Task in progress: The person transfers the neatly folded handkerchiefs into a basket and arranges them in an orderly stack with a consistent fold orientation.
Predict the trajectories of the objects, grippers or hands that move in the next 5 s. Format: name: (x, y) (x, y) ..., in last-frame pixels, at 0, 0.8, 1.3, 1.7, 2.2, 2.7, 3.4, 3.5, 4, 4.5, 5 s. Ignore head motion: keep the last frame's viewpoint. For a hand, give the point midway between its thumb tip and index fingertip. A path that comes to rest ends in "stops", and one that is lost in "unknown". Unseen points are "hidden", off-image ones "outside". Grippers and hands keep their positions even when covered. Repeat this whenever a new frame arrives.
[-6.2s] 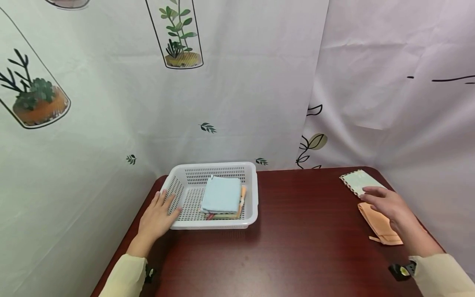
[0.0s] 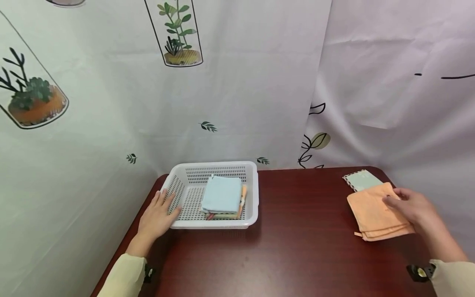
orange folded handkerchief with bear patch: (379, 212) (362, 205) (354, 202) (348, 199) (340, 197) (331, 195) (320, 192) (318, 192) (310, 189) (303, 188) (297, 184)
right hand: (391, 195) (376, 189) (367, 186) (357, 185) (348, 183) (338, 181) (327, 177) (325, 177) (317, 174) (309, 172) (303, 169)

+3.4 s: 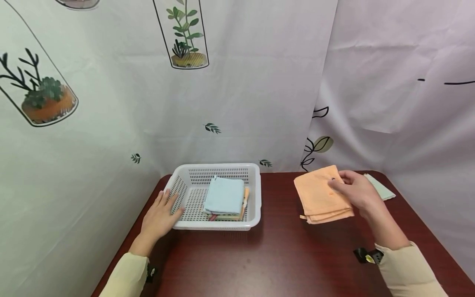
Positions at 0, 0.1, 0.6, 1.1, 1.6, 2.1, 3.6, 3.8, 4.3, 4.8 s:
orange folded handkerchief with bear patch: (322, 195) (321, 194) (313, 191) (306, 190) (299, 186) (292, 179) (261, 170) (258, 171) (246, 171) (234, 172)
right hand: (329, 180) (328, 179) (319, 177) (312, 174) (306, 171) (299, 165) (269, 157) (265, 158) (253, 158) (241, 159)

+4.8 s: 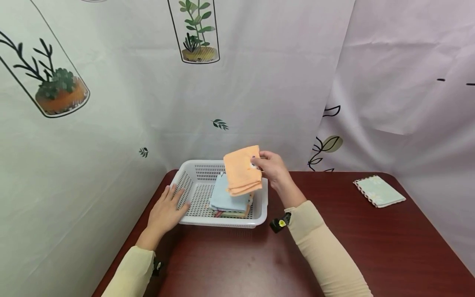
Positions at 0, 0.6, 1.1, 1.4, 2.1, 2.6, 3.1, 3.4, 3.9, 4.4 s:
orange folded handkerchief with bear patch: (243, 170) (231, 171) (224, 174) (221, 180) (232, 188) stops
right hand: (249, 157) (236, 159) (229, 162) (228, 167) (244, 170) (259, 164) (270, 164) (277, 164) (288, 164) (304, 165)

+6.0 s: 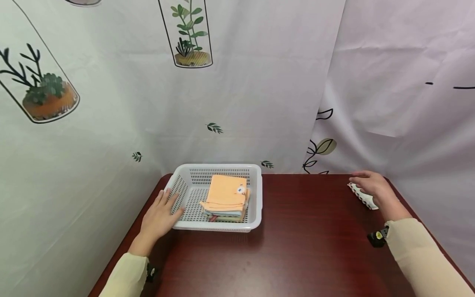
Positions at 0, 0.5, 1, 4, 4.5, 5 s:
right hand: (352, 177) (363, 177) (371, 179) unknown

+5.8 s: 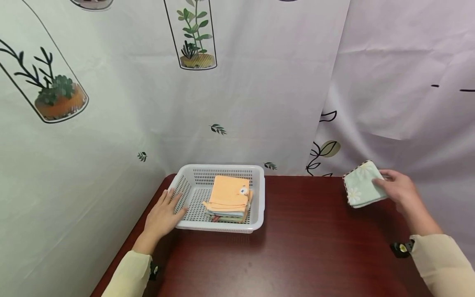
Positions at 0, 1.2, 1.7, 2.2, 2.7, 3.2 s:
pale green folded handkerchief with striped edge: (365, 184) (349, 184) (338, 184) (329, 183) (320, 182) (311, 181)
right hand: (378, 175) (360, 176) (348, 175) (339, 176) (329, 175) (319, 174)

